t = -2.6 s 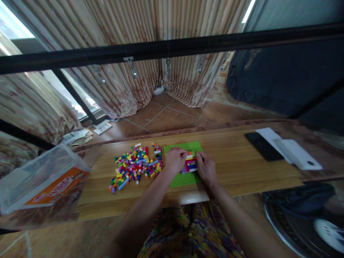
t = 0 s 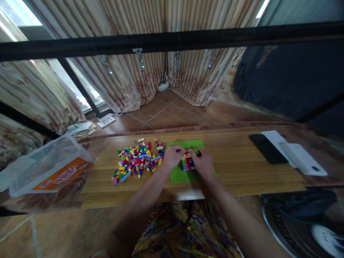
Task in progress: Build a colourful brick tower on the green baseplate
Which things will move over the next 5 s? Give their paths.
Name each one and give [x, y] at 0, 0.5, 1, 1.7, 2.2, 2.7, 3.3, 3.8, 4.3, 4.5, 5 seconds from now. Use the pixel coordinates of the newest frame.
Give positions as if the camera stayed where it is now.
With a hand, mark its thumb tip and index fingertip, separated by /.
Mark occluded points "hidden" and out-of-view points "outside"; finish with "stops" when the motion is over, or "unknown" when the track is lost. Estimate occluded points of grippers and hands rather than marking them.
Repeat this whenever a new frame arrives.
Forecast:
left hand: [184, 151]/[186, 154] [183, 151]/[186, 153] [183, 151]/[186, 153] [184, 155]/[188, 155] [183, 156]/[187, 155] [184, 155]/[187, 156] [184, 155]/[187, 156] [153, 157]/[157, 152] [152, 157]/[155, 157] [154, 153]/[158, 154] [186, 149]/[192, 150]
right hand: [191, 150]/[194, 152] [190, 150]/[193, 150] [190, 149]/[192, 151] [190, 150]/[192, 150] [190, 151]/[191, 150] [193, 150]/[191, 150] [192, 151]/[191, 150] [206, 152]/[199, 153] [205, 156]/[201, 156] stops

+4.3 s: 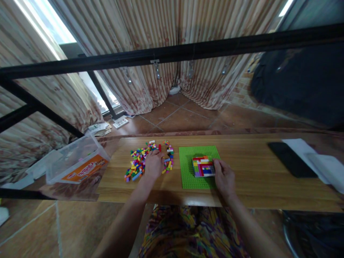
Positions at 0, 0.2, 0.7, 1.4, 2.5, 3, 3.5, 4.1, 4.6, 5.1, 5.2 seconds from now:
long light blue brick: [167, 160] [167, 160] [167, 160] [167, 160] [167, 160] [167, 160] [167, 160] [165, 162] [182, 168] [216, 165] [214, 164]
left hand: [162, 158]/[165, 159] [164, 155]/[167, 156] [196, 153]/[202, 154] [199, 154]/[204, 156] [200, 155]/[204, 158] [179, 164]/[183, 162] [157, 182]/[161, 182] [159, 183]/[163, 182] [159, 182]/[162, 181] stops
right hand: [216, 161]/[211, 161] [216, 161]/[211, 161] [214, 161]/[211, 160] [214, 162]/[211, 160] [214, 162]/[211, 160] [216, 161]/[211, 160] [188, 160]/[185, 158] [166, 163]/[164, 163] [184, 171]/[184, 171] [217, 168]/[219, 167] [215, 167]/[216, 165]

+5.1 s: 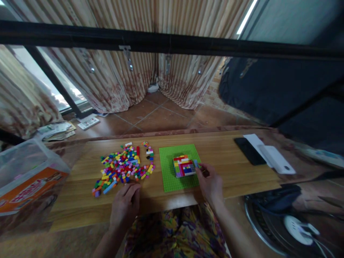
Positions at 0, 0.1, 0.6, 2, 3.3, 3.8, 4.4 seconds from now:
green baseplate with colourful brick tower: [181, 167] [181, 167] [181, 167] [181, 167] [178, 166] [178, 167] [188, 163]
long light blue brick: [196, 164] [193, 163] [193, 163] [193, 164] [190, 162] [190, 164] [197, 155]
right hand: [197, 167]/[197, 165] [195, 166]/[195, 164] [194, 167]/[193, 163] [192, 163]/[192, 164] [189, 162]/[189, 166] [191, 165]/[190, 166] [199, 156]/[196, 155]

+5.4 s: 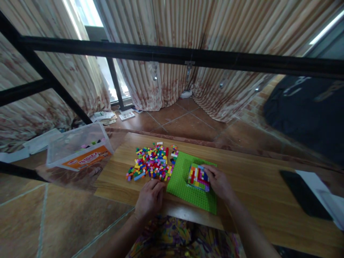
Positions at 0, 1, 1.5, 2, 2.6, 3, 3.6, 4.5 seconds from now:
long light blue brick: [199, 167] [210, 168] stops
long red brick: [167, 151] [167, 151] [167, 153] [187, 180] [214, 175] [211, 171] stops
right hand: [205, 169]/[199, 167] [178, 155]/[174, 149] [167, 156]/[162, 151] [188, 181]/[184, 178] [220, 179]/[214, 176] [213, 171]/[211, 172] stops

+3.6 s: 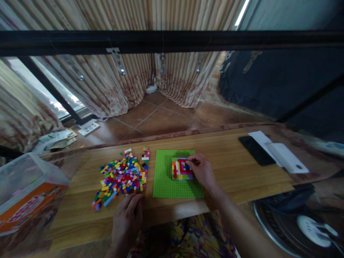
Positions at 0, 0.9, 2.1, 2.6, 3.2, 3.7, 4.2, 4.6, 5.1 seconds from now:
right hand: [187, 161]/[187, 162] [187, 160]/[186, 163] [186, 158]/[184, 153] [187, 157]/[183, 155] [184, 158]/[182, 157] [190, 155]/[184, 157] [188, 158]/[185, 160] [188, 161]/[186, 158] [149, 170]/[143, 171]

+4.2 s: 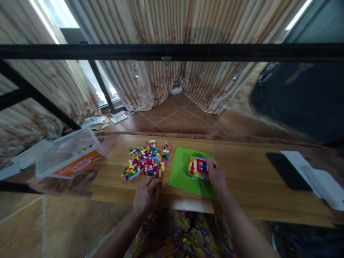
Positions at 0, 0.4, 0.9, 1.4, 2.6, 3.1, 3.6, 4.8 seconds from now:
small blue brick: hidden hidden hidden [163, 158] [209, 158] [190, 167] [197, 158] [196, 160]
right hand: [206, 158]/[202, 159] [206, 159]/[203, 157] [167, 160]/[162, 160] [165, 159]/[162, 160] [209, 160]/[205, 158] [193, 167]/[189, 165] [199, 160]/[198, 159] [197, 161]/[195, 159]

